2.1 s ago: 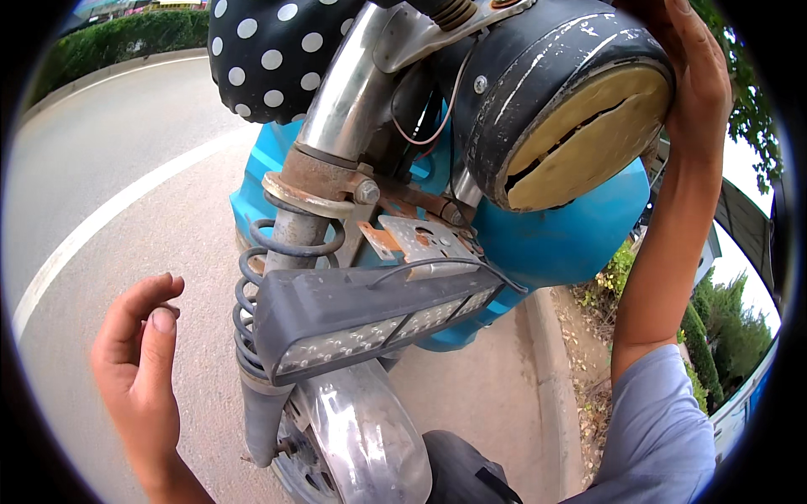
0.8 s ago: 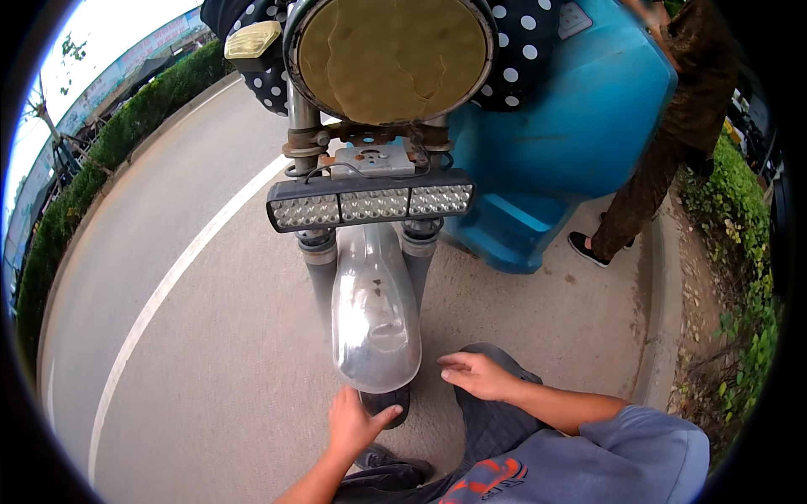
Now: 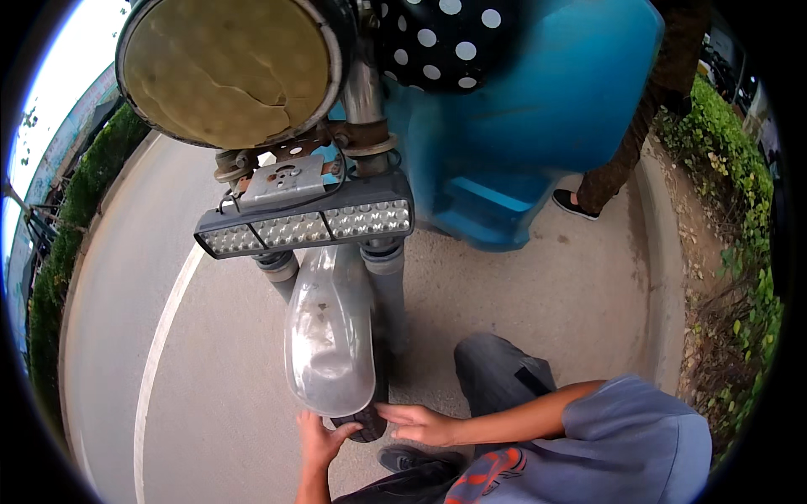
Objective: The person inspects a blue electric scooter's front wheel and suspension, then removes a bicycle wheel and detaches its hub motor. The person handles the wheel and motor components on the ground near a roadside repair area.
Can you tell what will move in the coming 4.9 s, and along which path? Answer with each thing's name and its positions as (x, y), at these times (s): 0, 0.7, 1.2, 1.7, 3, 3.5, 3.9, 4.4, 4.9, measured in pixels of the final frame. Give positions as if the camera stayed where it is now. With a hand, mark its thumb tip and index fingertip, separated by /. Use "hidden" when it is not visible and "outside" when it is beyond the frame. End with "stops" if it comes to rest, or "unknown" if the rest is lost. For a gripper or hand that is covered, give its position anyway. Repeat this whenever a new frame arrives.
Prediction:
tricycle front wheel and steering fork: (340, 346) (322, 322) stops
black polka-dot handlebar muff: (444, 40) (444, 40) (444, 40) (347, 5) (368, 27) (370, 23) (373, 20) (376, 15) outside
left hand: (357, 425)/(329, 399) (259, 376)/(242, 366) (258, 372)/(241, 362) (258, 373)/(241, 362) (259, 372)/(242, 361) (256, 376)/(240, 367) (258, 374)/(241, 363) stops
right hand: (391, 435)/(373, 404) (381, 351)/(367, 339) outside outside outside unknown

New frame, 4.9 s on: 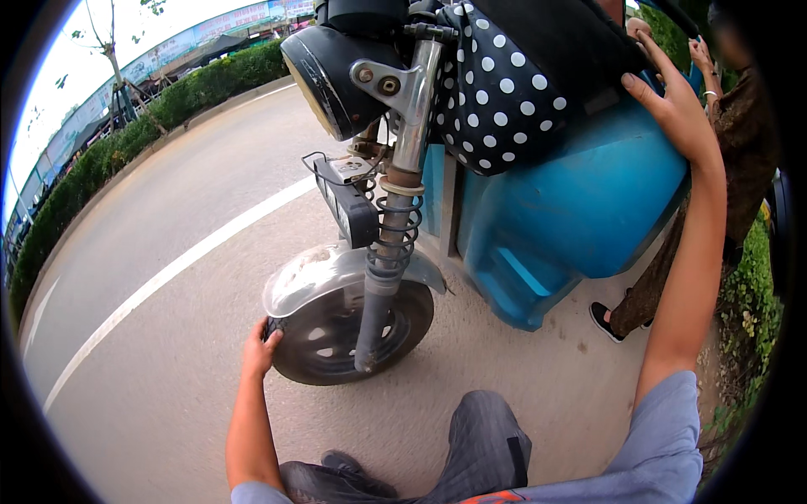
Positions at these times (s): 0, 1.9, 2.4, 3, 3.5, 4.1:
tricycle front wheel and steering fork: (351, 325) (349, 326) (355, 323) (366, 308) stops
black polka-dot handlebar muff: (523, 82) (523, 76) (557, 61) (542, 57) (540, 63) (492, 76)
left hand: (279, 334)/(267, 318) (277, 334)/(266, 318) (277, 329)/(266, 313) (354, 401)/(355, 375) (406, 443)/(402, 432) (302, 431)/(307, 440)
right hand: (627, 82)/(643, 35) (755, 356)/(741, 364) (621, 64)/(635, 35) (600, 79)/(605, 60) (625, 125)/(636, 106) (531, 46)/(548, 58)

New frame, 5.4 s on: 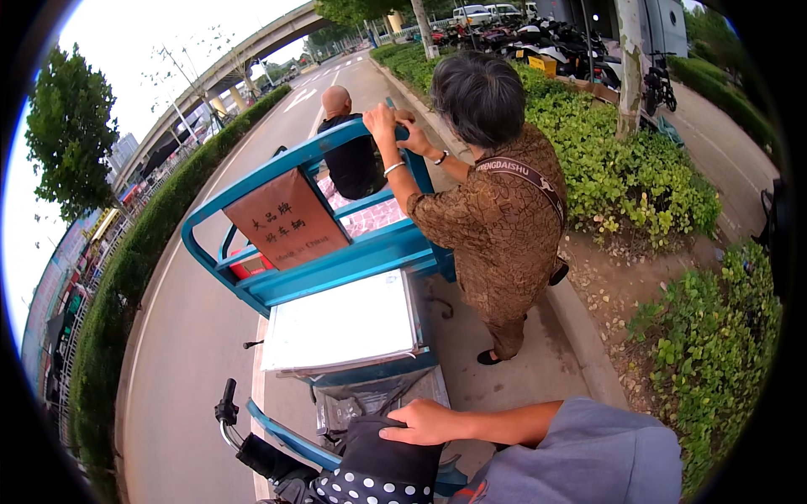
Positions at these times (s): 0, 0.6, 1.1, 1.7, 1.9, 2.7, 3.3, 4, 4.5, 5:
black polka-dot handlebar muff: (382, 469) (383, 458) (381, 462) (380, 461) (378, 456) (387, 452) (391, 456) (394, 465) (401, 461) (383, 490)
left hand: outside (340, 438)/(337, 431) (339, 438)/(335, 432) (336, 437)/(333, 431) (300, 413)/(296, 406) (356, 364)/(349, 359) (363, 366)/(356, 362) (362, 365)/(357, 360) (369, 351)/(359, 345) (373, 345)/(365, 344)
right hand: (384, 436)/(404, 429) (388, 430)/(402, 425) (385, 431)/(400, 427) (383, 431)/(397, 427) (383, 432)/(398, 428) (390, 431)/(403, 425) (341, 425)/(353, 437) (341, 430)/(357, 438) (354, 416)/(366, 425) (362, 408)/(376, 417)

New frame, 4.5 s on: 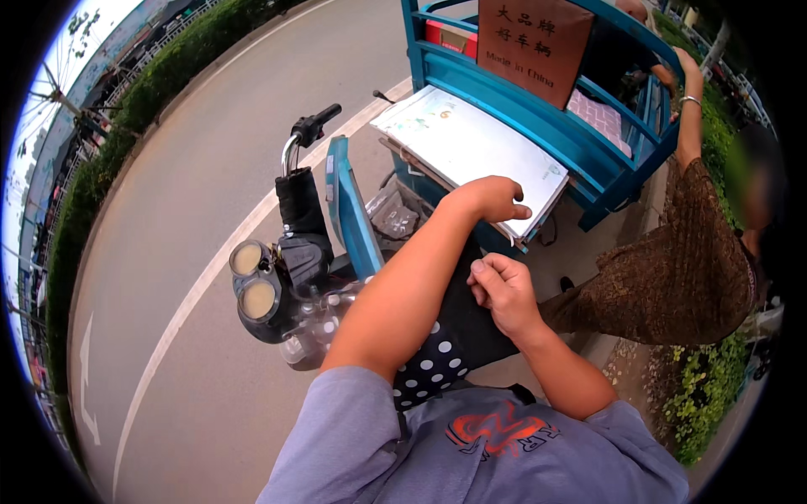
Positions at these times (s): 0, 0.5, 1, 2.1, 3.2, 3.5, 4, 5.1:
black polka-dot handlebar muff: (448, 340) (403, 351) (393, 349) (396, 346) (416, 358) (392, 368) (440, 285) (429, 290)
left hand: (527, 215)/(517, 198) (542, 216)/(529, 205) (545, 216)/(539, 202) (547, 213)/(541, 200) (502, 221)/(488, 179) (285, 382)/(282, 367) (377, 502)/outside outside/(347, 499)
right hand: (476, 264)/(473, 283) (496, 267)/(494, 287) (498, 268)/(495, 290) (500, 266)/(499, 287) (459, 288)/(464, 297) (454, 321)/(460, 314) (497, 238)/(503, 235) (486, 244)/(501, 226)

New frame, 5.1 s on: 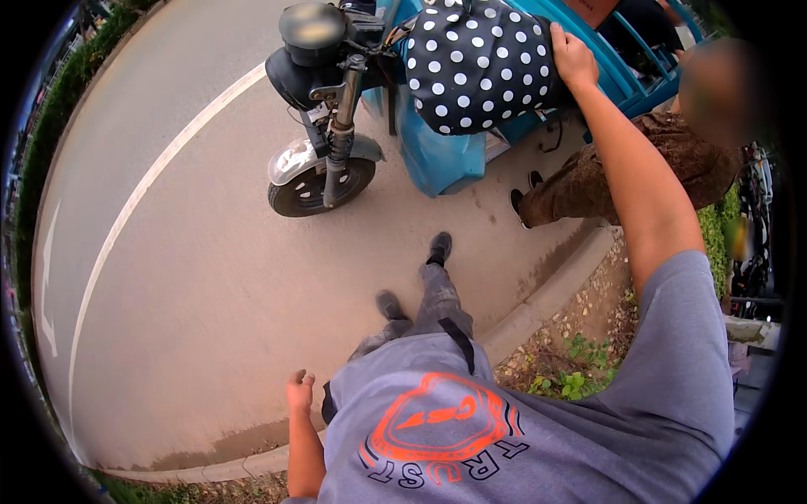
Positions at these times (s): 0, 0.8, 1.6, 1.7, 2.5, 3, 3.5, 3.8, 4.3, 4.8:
black polka-dot handlebar muff: (485, 69) (451, 64) (448, 60) (450, 62) (438, 56) (451, 60) (472, 68) (478, 70) (495, 76) (486, 54)
left hand: (313, 377)/(305, 372) (368, 245)/(366, 241) (371, 239)/(368, 237) (369, 239)/(366, 237) (364, 238)/(362, 236) (318, 290)/(317, 288) (305, 350)/(303, 348) (310, 351)/(310, 349) (290, 324)/(290, 322) (236, 278)/(238, 278)
right hand: (554, 25)/(557, 35) (532, 30)/(531, 46) (531, 27)/(528, 42) (531, 27)/(528, 42) (526, 23)/(524, 39) (533, 28)/(531, 43) (544, 29)/(545, 45) (550, 29)/(551, 47) (563, 35)/(567, 46) (318, 132)/(320, 138)

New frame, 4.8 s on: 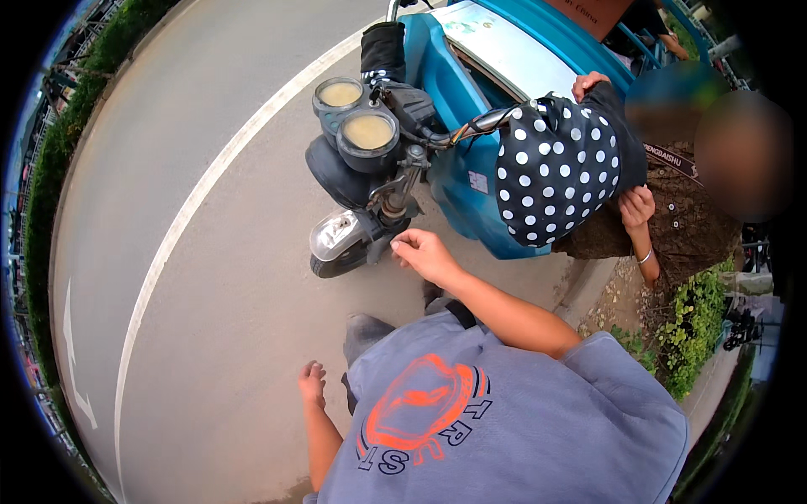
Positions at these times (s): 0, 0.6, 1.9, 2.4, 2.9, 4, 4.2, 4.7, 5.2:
left hand: (317, 366)/(316, 362) (263, 366)/(267, 365) (361, 256)/(361, 253) (436, 257)/(432, 257) (427, 239)/(427, 238) (427, 237)/(424, 237) (410, 254)/(407, 254) (414, 266)/(401, 265) (543, 265)/(529, 268)
right hand: (395, 244)/(394, 246) (409, 194)/(404, 205) (434, 340)/(432, 344) (511, 369)/(506, 368) (752, 231)/(752, 212) unknown

